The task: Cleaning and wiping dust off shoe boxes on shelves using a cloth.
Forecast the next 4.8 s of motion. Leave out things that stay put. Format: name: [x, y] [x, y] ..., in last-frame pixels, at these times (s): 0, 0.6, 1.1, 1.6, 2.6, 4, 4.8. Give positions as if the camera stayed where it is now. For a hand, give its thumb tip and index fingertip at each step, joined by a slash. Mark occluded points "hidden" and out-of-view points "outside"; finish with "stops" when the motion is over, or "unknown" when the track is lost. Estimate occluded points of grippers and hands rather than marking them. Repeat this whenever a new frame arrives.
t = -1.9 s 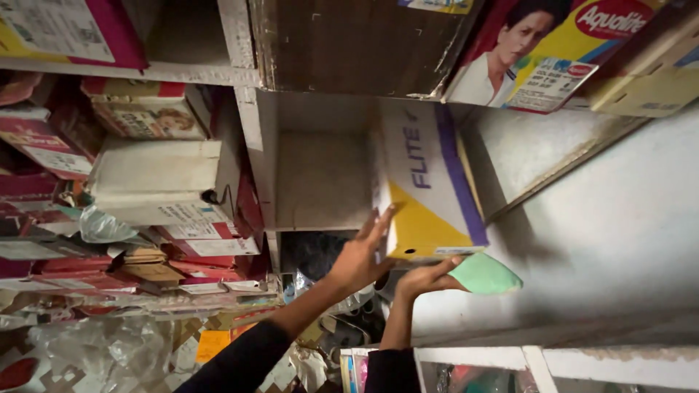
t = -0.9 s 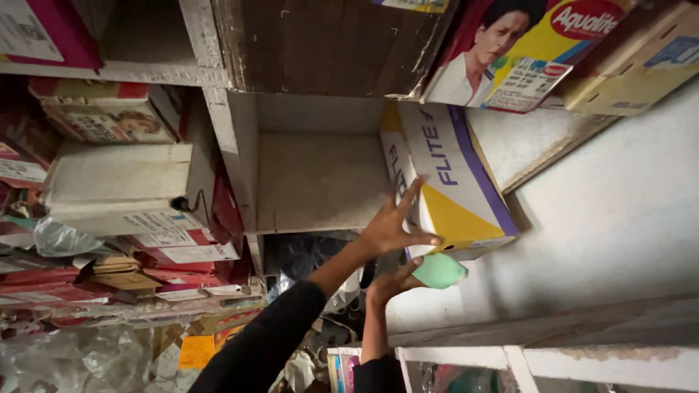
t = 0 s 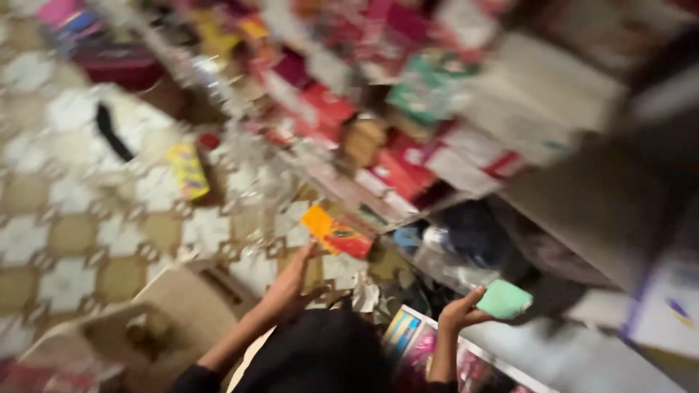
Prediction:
light green cloth: [505, 300] [354, 226] outside outside outside outside [381, 381]
brown NBF shoe box: hidden outside outside outside outside [392, 313] [418, 290]
left hand: [329, 296]/[317, 244] [74, 372]/[4, 363] outside unknown
right hand: [484, 291]/[511, 301] [333, 237]/[363, 228] outside/[6, 207] outside outside outside outside/[397, 392]

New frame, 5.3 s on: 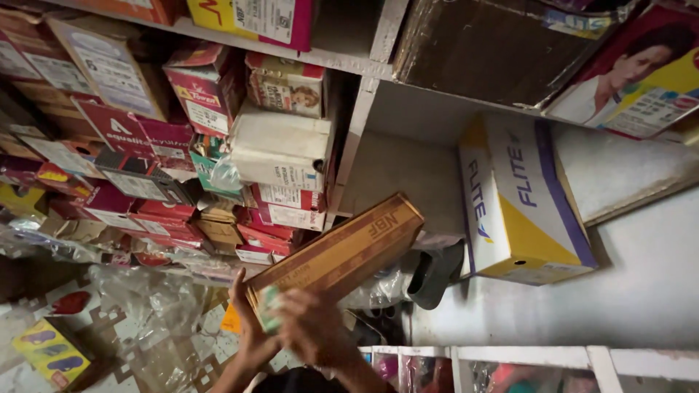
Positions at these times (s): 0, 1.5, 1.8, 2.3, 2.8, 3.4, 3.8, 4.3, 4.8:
light green cloth: [270, 308] [299, 252] [395, 195] [383, 195] [345, 212] [280, 254] [389, 198] [318, 241] [324, 273]
brown NBF shoe box: [336, 260] [356, 241] [344, 241] [347, 234] [354, 228] [357, 227] [342, 244] [348, 238] [341, 231]
left hand: [301, 319]/[241, 271] [309, 295]/[264, 256] [303, 290]/[255, 259] [304, 289]/[254, 259] [305, 288]/[255, 257] [304, 293]/[247, 256] [308, 300]/[251, 257] [309, 293]/[257, 248] [313, 293]/[268, 245]
right hand: [298, 313]/[295, 300] [303, 256]/[301, 241] [390, 196]/[389, 189] [376, 202]/[380, 186] [357, 213]/[355, 199] [294, 260]/[291, 231] [394, 202]/[393, 189] [322, 249]/[322, 232] [330, 277]/[333, 259]

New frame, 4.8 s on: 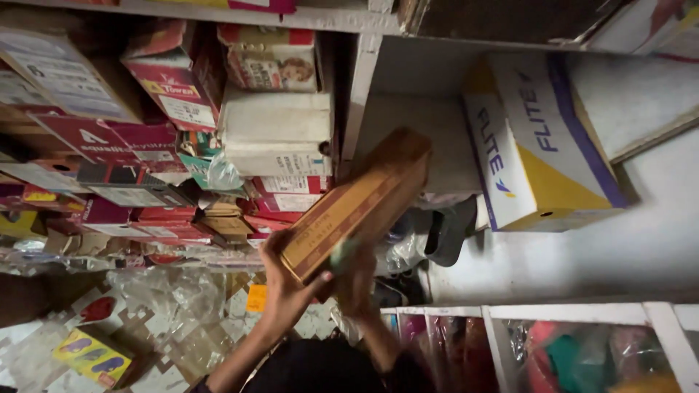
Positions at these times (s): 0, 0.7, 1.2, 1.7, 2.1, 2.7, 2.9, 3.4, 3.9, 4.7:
light green cloth: [343, 254] [373, 233] [411, 147] [330, 223] [401, 198] [403, 161] [361, 229] [406, 144] [319, 221] [343, 173]
brown NBF shoe box: [356, 210] [350, 210] [345, 205] [355, 203] [353, 212] [346, 204] [344, 206] [342, 204] stops
left hand: [334, 277]/[282, 233] [324, 270]/[274, 233] [319, 269]/[274, 234] [323, 270]/[275, 235] [325, 273]/[274, 236] [316, 269]/[269, 237] [315, 265]/[267, 235] [309, 258]/[270, 228] [303, 253]/[264, 228] [300, 254]/[263, 229]
right hand: [350, 258]/[351, 239] [360, 241]/[373, 208] [389, 203]/[405, 166] [337, 240]/[351, 205] [382, 215]/[409, 191] [391, 190]/[404, 160] [359, 231]/[367, 212] [404, 175]/[418, 147] [328, 235]/[336, 205] [345, 195]/[342, 165]

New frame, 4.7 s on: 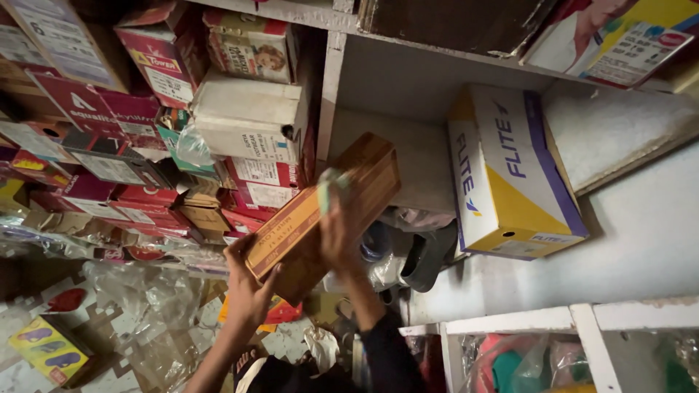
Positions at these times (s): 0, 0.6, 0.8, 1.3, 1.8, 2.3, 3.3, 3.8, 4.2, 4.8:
light green cloth: [329, 191] [295, 244] [340, 183] [300, 252] [368, 200] [348, 180] [284, 285] [280, 292] [359, 176] [355, 166]
left hand: [280, 264]/[247, 238] [273, 264]/[236, 241] [271, 265]/[237, 240] [276, 265]/[243, 240] [274, 264]/[240, 238] [272, 268]/[240, 239] [267, 263]/[244, 237] [259, 262]/[241, 238] [256, 268]/[240, 243] [254, 269]/[239, 246]
right hand: [329, 211]/[328, 184] [298, 255]/[299, 226] [337, 209]/[343, 179] [308, 258]/[320, 231] [373, 209]/[377, 191] [343, 205]/[343, 185] [277, 304]/[274, 282] [280, 303]/[278, 285] [352, 200]/[359, 175] [349, 189]/[360, 161]

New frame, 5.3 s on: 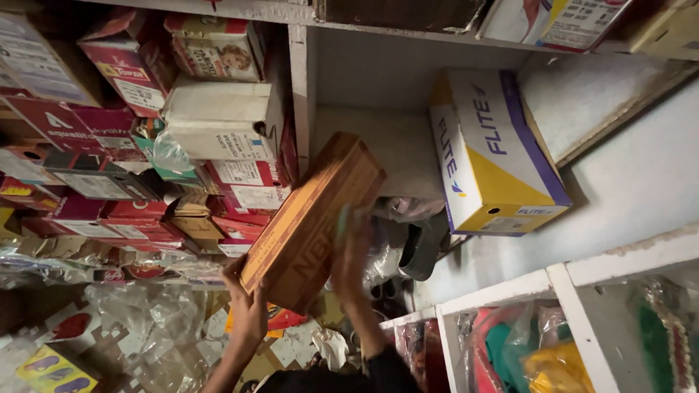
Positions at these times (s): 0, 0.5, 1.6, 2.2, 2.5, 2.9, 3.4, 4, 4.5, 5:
light green cloth: [344, 223] [352, 145] [296, 235] [351, 144] [340, 148] [363, 167] [321, 268] [379, 174] [298, 217] [305, 230]
brown NBF shoe box: [313, 221] [309, 229] [317, 215] [319, 223] [327, 232] [334, 224] [346, 218] [336, 235] [345, 224] [348, 232]
left hand: [262, 274]/[242, 258] [270, 282]/[243, 259] [303, 274]/[273, 248] [315, 300]/[259, 260] [267, 264]/[291, 256] [282, 263]/[310, 259] [295, 264]/[290, 257] [292, 275]/[270, 259] [297, 267]/[284, 254] [297, 277]/[282, 261]
right hand: [347, 220]/[354, 202] [342, 166]/[351, 139] [318, 248]/[312, 219] [352, 157]/[353, 135] [341, 160]/[341, 135] [360, 186]/[362, 161] [324, 277]/[317, 261] [373, 188]/[376, 169] [300, 226]/[303, 200] [313, 236]/[304, 215]

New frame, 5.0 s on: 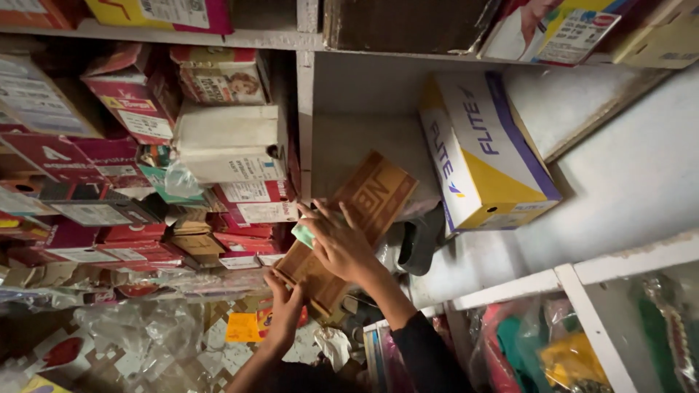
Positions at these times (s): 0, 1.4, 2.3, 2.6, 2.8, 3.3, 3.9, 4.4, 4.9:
light green cloth: [305, 234] [367, 175] [375, 149] [344, 195] [328, 253] [375, 283] [347, 257] [348, 245] [355, 262]
brown NBF shoe box: [347, 231] [352, 223] [340, 226] [344, 221] [345, 223] [359, 224] [367, 207] [373, 193] [342, 215]
left hand: [299, 282]/[282, 267] [329, 294]/[297, 258] [323, 287]/[289, 255] [321, 286]/[289, 256] [324, 288]/[289, 260] [309, 272]/[303, 274] [324, 257]/[357, 255] [337, 241]/[367, 240] [299, 261]/[336, 269]
right hand: [313, 239]/[302, 218] [360, 191]/[370, 174] [368, 166]/[375, 154] [352, 209]/[353, 184] [337, 265]/[334, 235] [391, 292]/[384, 262] [343, 278]/[349, 253] [344, 263]/[346, 241] [375, 261]/[367, 236]

